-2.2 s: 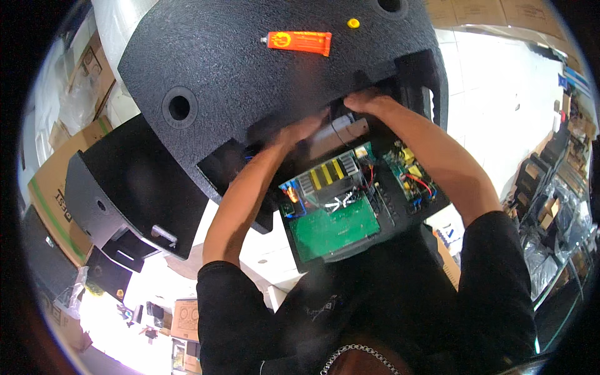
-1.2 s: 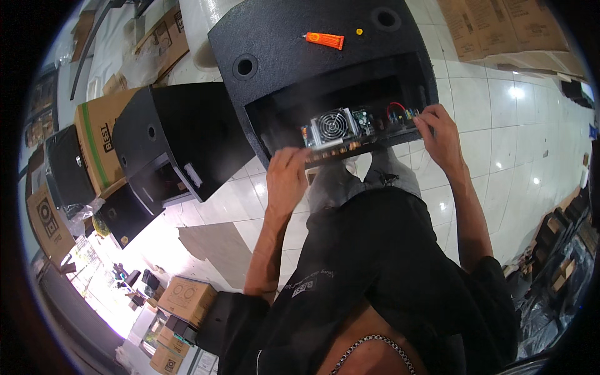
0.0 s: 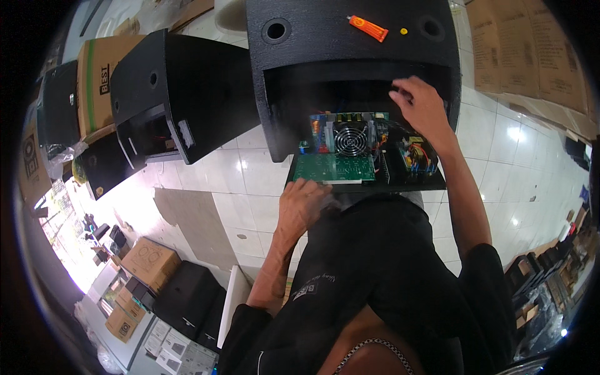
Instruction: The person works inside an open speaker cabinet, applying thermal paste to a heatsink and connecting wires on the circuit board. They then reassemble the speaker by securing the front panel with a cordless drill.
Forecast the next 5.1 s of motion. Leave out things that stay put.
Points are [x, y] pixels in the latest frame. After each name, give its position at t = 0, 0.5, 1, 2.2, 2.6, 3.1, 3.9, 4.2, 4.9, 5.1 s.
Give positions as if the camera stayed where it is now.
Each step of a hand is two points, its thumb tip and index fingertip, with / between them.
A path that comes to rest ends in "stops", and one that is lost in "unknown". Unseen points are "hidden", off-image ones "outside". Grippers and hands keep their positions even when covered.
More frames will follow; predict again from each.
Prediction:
orange paste tube: [368, 28] [367, 27] [381, 39] [372, 100] [358, 108] [359, 117] [364, 108] [366, 111] stops
blue wire with blue connector: hidden hidden hidden [335, 84] [311, 109] [309, 94] [305, 104] [306, 108] [331, 115] [332, 115]
left hand: [323, 196]/[329, 191] [325, 104]/[326, 106] [352, 105]/[341, 106] [322, 96]/[323, 105] [293, 128]/[304, 137] [314, 113]/[318, 110] [302, 114]/[301, 114] [296, 120]/[295, 121] [328, 131]/[323, 127] [327, 130]/[326, 123]
right hand: [396, 96]/[397, 85] [370, 40]/[375, 34] [391, 52]/[393, 48] [377, 118]/[369, 94] [367, 118]/[352, 103] [367, 120]/[366, 101] [380, 106]/[374, 96] stops

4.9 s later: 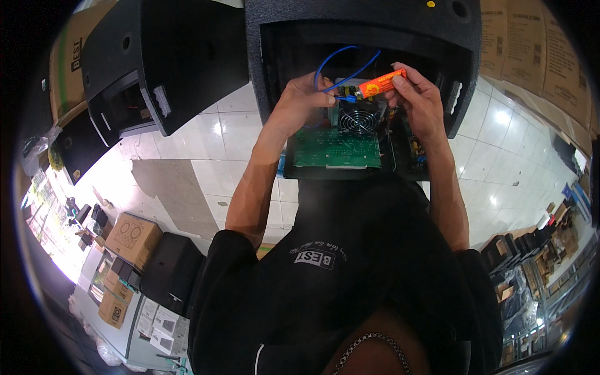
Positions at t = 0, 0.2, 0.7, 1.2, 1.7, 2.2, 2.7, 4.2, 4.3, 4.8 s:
orange paste tube: [382, 83] [383, 86] [385, 84] [385, 84] [387, 82] [406, 71] [403, 92] [389, 108] stops
blue wire with blue connector: [337, 82] [339, 82] [341, 82] [343, 81] [342, 79] [336, 71] [353, 84] [369, 96] [369, 96] [366, 91]
left hand: [332, 100]/[327, 95] [332, 100]/[331, 91] [334, 99]/[332, 91] [334, 100]/[332, 92] [329, 98]/[331, 88] [308, 88]/[309, 83] [313, 108]/[315, 99] [314, 122]/[319, 109] [314, 122]/[319, 109] [310, 114]/[319, 101]
right hand: [396, 79]/[391, 66] [398, 80]/[392, 67] [399, 81]/[394, 67] [400, 79]/[394, 65] [401, 79]/[395, 65] [423, 71]/[418, 59] [420, 94]/[414, 82] [408, 107]/[401, 94] [407, 107]/[400, 94] [403, 104]/[396, 93]

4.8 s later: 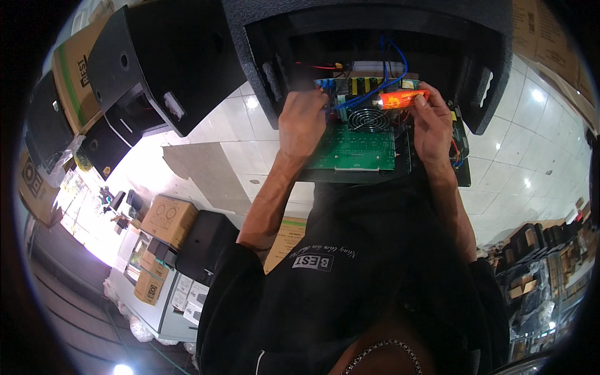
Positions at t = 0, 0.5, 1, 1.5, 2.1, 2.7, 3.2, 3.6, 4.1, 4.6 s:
orange paste tube: [403, 98] [394, 102] [393, 106] [397, 102] [412, 89] [395, 86] [399, 84] stops
blue wire with blue connector: [366, 96] [362, 91] [361, 73] stops
blue wire with blue connector: [354, 65] [355, 71] [355, 77] [352, 87] [332, 34] [329, 30] stops
left hand: [318, 110]/[325, 97] [315, 105]/[320, 92] [315, 97]/[321, 85] [322, 113]/[317, 99] [310, 79]/[331, 81] [335, 89]/[336, 79] [338, 87]/[337, 75] stops
right hand: [422, 98]/[414, 83] [412, 99]/[404, 85] [408, 100]/[401, 86] [414, 98]/[407, 84] [433, 90]/[422, 70] [418, 87]/[412, 62] [422, 87]/[416, 63] [423, 88]/[418, 63] stops

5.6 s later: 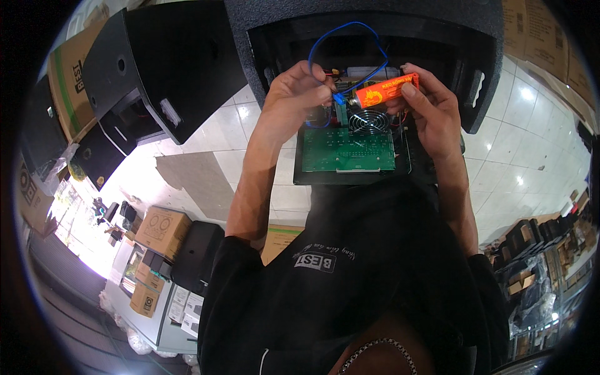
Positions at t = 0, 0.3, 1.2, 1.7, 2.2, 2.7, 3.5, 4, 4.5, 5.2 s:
orange paste tube: [385, 90] [433, 65] [418, 93] [415, 95] [400, 105] [404, 104] outside stops
blue wire with blue connector: [325, 35] [314, 35] [357, 97] [351, 105] [355, 101] [358, 105] [366, 109] stops
red and black cable with yellow connector: hidden [324, 73] [324, 73] [324, 73] [324, 73] [324, 73] hidden hidden [323, 77] [328, 50]
left hand: [326, 90]/[321, 76] [312, 87]/[306, 76] [315, 105]/[311, 105] [317, 109]/[317, 106] [313, 106]/[319, 97] [312, 105]/[315, 98] [331, 188]/[346, 175] [332, 187]/[346, 178] [308, 73]/[314, 66] [320, 63]/[314, 62]
right hand: [414, 86]/[402, 65] [454, 77]/[442, 62] [436, 99]/[428, 84] [431, 101]/[423, 85] [417, 105]/[409, 90] [421, 105]/[412, 89] outside [419, 55]/[414, 52] [402, 64]/[399, 59] [446, 90]/[443, 80]

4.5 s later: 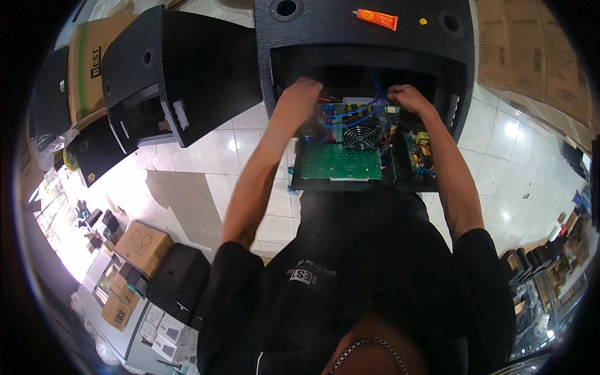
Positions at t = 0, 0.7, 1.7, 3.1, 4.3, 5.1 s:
red and black cable with yellow connector: [324, 99] [331, 78] [345, 60] [369, 76] [406, 95] [410, 147]
left hand: [312, 96]/[317, 91] [323, 89]/[318, 88] [327, 81]/[323, 77] [352, 85]/[349, 82] [382, 94]/[374, 94] [408, 153]/[399, 147]
right hand: [390, 95]/[388, 92] [426, 112]/[423, 105] [338, 78]/[328, 65] [395, 83]/[394, 72] [427, 100]/[419, 88] [409, 152]/[408, 132]

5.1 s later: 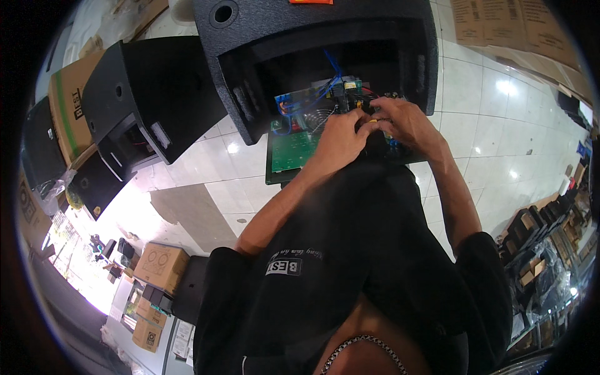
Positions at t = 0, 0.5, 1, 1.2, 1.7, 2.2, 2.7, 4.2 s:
amplifier panel with circuit boards and fan: [339, 137] [339, 137] [341, 127] [343, 127] [336, 127] [340, 124] stops
red and black cable with yellow connector: [377, 120] [367, 115] [373, 108] [370, 107] [371, 100] [377, 101] [372, 102] [370, 98]
left hand: [376, 126]/[368, 122] [358, 117]/[357, 123] [300, 177]/[297, 174] [299, 164]/[293, 163] [300, 158]/[294, 160] [342, 138]/[340, 134] [352, 127]/[344, 128] [360, 122]/[362, 117]
right hand: [379, 125]/[374, 104] [374, 122]/[377, 115] [376, 112]/[386, 112] [372, 114]/[384, 110] [375, 104]/[384, 103] [380, 103]/[385, 101] [374, 104]/[379, 103] [374, 98]/[385, 99]

